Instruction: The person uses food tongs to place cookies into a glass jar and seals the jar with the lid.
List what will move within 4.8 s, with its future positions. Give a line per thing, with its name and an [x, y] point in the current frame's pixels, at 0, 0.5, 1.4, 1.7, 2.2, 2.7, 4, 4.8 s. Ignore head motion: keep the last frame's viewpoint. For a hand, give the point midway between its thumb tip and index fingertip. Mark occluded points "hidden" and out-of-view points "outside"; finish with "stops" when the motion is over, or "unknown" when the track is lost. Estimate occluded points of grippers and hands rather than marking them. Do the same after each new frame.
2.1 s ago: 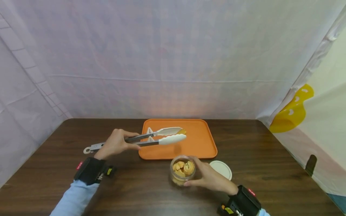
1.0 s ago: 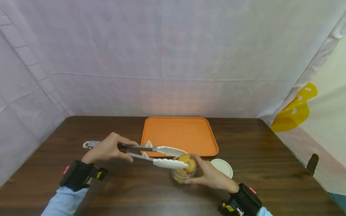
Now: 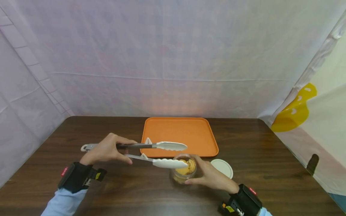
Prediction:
metal tongs with white tips: hidden [114, 139] [89, 148] [90, 150] [90, 152] [87, 154] stops

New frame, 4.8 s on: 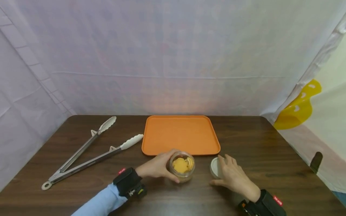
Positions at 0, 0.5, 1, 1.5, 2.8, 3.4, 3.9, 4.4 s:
round white jar lid: [218, 167] [215, 160] [186, 161] [182, 162] stops
right hand: [211, 168] [212, 159] [183, 159] [177, 163] stops

